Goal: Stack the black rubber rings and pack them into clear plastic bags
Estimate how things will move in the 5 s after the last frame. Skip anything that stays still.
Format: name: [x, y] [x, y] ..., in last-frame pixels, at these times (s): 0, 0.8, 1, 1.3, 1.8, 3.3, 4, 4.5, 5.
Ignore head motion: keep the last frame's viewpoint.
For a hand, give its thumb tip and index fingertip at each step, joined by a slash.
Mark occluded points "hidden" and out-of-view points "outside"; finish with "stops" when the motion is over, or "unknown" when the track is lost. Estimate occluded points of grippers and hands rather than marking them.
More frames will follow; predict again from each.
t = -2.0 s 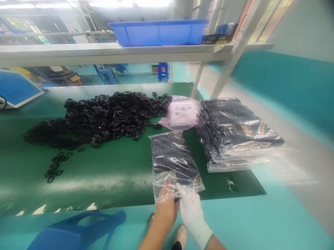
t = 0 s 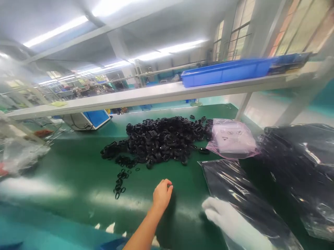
black ring coil: hidden [177, 160] [178, 160] [179, 163] [171, 169] [160, 174] [161, 176] [163, 181] [162, 177]
left hand: [170, 187]/[171, 186] [159, 169]/[163, 171] [168, 163]/[170, 162] [174, 165]/[175, 165] [163, 165]/[170, 161] [153, 173]/[159, 166] [156, 167]/[161, 165] [161, 170]/[161, 174] [158, 176]/[157, 178]
right hand: [211, 213]/[206, 213] [184, 173]/[185, 173] [185, 172]/[188, 171] [180, 162]/[185, 158] [165, 169]/[164, 162] [151, 175]/[152, 172] [158, 170]/[153, 171] [156, 181]/[160, 174] [155, 179]/[158, 173]

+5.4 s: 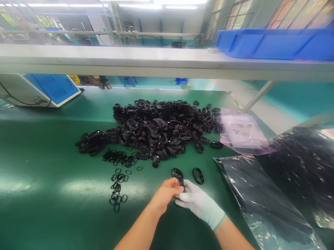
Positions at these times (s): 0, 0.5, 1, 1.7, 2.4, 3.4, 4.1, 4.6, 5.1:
black ring coil: [198, 176] [198, 176] [198, 176] [198, 176] [198, 176] [197, 182] [190, 189] [194, 187] [196, 188]
black ring coil: [181, 185] [180, 189] [180, 195] [178, 190] [177, 185] [169, 191] [169, 191] [180, 198] [193, 189]
left hand: [185, 189]/[177, 190] [183, 187]/[179, 190] [183, 189]/[177, 193] [172, 185]/[181, 181] [171, 180]/[179, 177] [195, 193]/[193, 191] [183, 200]/[182, 191] [178, 209]/[180, 184] [194, 202]/[191, 179]
right hand: [183, 195]/[178, 182] [182, 194]/[175, 186] [183, 194]/[175, 192] [179, 195]/[174, 191] [182, 190]/[182, 179] [199, 190]/[197, 177] [189, 192]/[189, 184] [194, 191]/[192, 184] [196, 190]/[192, 182]

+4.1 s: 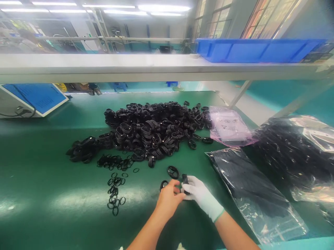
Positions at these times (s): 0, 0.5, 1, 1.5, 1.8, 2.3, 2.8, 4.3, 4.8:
black ring coil: [164, 186] [176, 192] [188, 183] [187, 184] [187, 184] [187, 182] [187, 183] [183, 184] [182, 185]
black ring coil: [173, 172] [173, 172] [173, 172] [177, 171] [181, 185] [182, 185] [183, 185] [180, 185] [178, 188]
left hand: [179, 194]/[178, 186] [175, 204]/[176, 181] [190, 196]/[186, 175] [179, 178]/[173, 167] [184, 198]/[181, 175] [186, 199]/[184, 175] [186, 198]/[183, 175] [184, 192]/[180, 190] [154, 176]/[157, 170]
right hand: [184, 186]/[184, 179] [189, 186]/[188, 180] [191, 184]/[188, 178] [190, 187]/[188, 181] [190, 186]/[187, 179] [187, 186]/[187, 180] [186, 185]/[187, 179] unknown

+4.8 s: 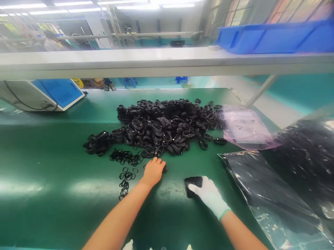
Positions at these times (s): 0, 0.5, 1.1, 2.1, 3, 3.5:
clear plastic bag of black rings: [265, 196] [265, 196] [265, 196] [265, 196] [265, 196] [269, 186]
black ring coil: [199, 183] [200, 183] [200, 183] [197, 182] [205, 180] outside
black ring coil: [194, 185] [195, 184] [195, 184] [192, 182] [201, 183] outside
black ring coil: [189, 187] [189, 186] [190, 185] [186, 184] [196, 186] outside
black ring coil: [163, 168] [183, 186] [185, 187] [183, 186] [193, 189] outside
left hand: [164, 172]/[168, 166] [186, 185]/[185, 179] [186, 201]/[186, 176] [186, 198]/[184, 176] [191, 194]/[191, 177] [299, 247]/[305, 236]
right hand: [193, 184]/[200, 182] [192, 183]/[200, 181] [192, 188]/[201, 181] [188, 184]/[206, 176] [195, 192]/[213, 178] outside

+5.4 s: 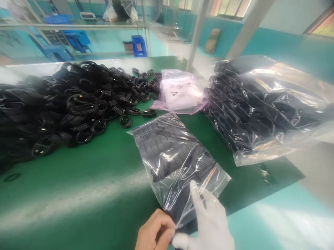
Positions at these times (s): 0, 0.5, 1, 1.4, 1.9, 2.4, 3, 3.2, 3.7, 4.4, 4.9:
clear plastic bag of black rings: [176, 167] [175, 164] [173, 162] [171, 158] [170, 151] [173, 160] [170, 156] [171, 155] [169, 155] [172, 163] [169, 166]
right hand: [181, 230]/[193, 184] [181, 213]/[193, 179] [171, 202]/[188, 178] [193, 195]/[185, 181] [194, 178]/[191, 173] [196, 205]/[184, 196] [184, 197]/[176, 193] [184, 197]/[175, 192] [175, 202]/[164, 197] [172, 227]/[153, 222] [170, 226]/[157, 216]

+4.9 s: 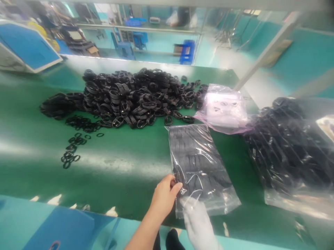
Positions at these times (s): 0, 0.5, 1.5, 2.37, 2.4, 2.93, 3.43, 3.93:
clear plastic bag of black rings: [198, 169] [198, 167] [194, 164] [194, 156] [195, 156] [195, 164] [197, 169] [194, 174]
left hand: [178, 183]/[178, 185] [178, 216]/[176, 218] [169, 205]/[171, 212] [195, 195]/[197, 200] [195, 196]/[196, 200] [173, 195]/[170, 206] [176, 207]/[169, 214] [182, 201]/[174, 211]
right hand: [189, 213]/[181, 201] [195, 213]/[187, 202] [191, 202]/[185, 196] [210, 197]/[204, 192] [211, 198]/[204, 194] [228, 189]/[232, 192] [233, 192]/[239, 199] [239, 194]/[239, 197]

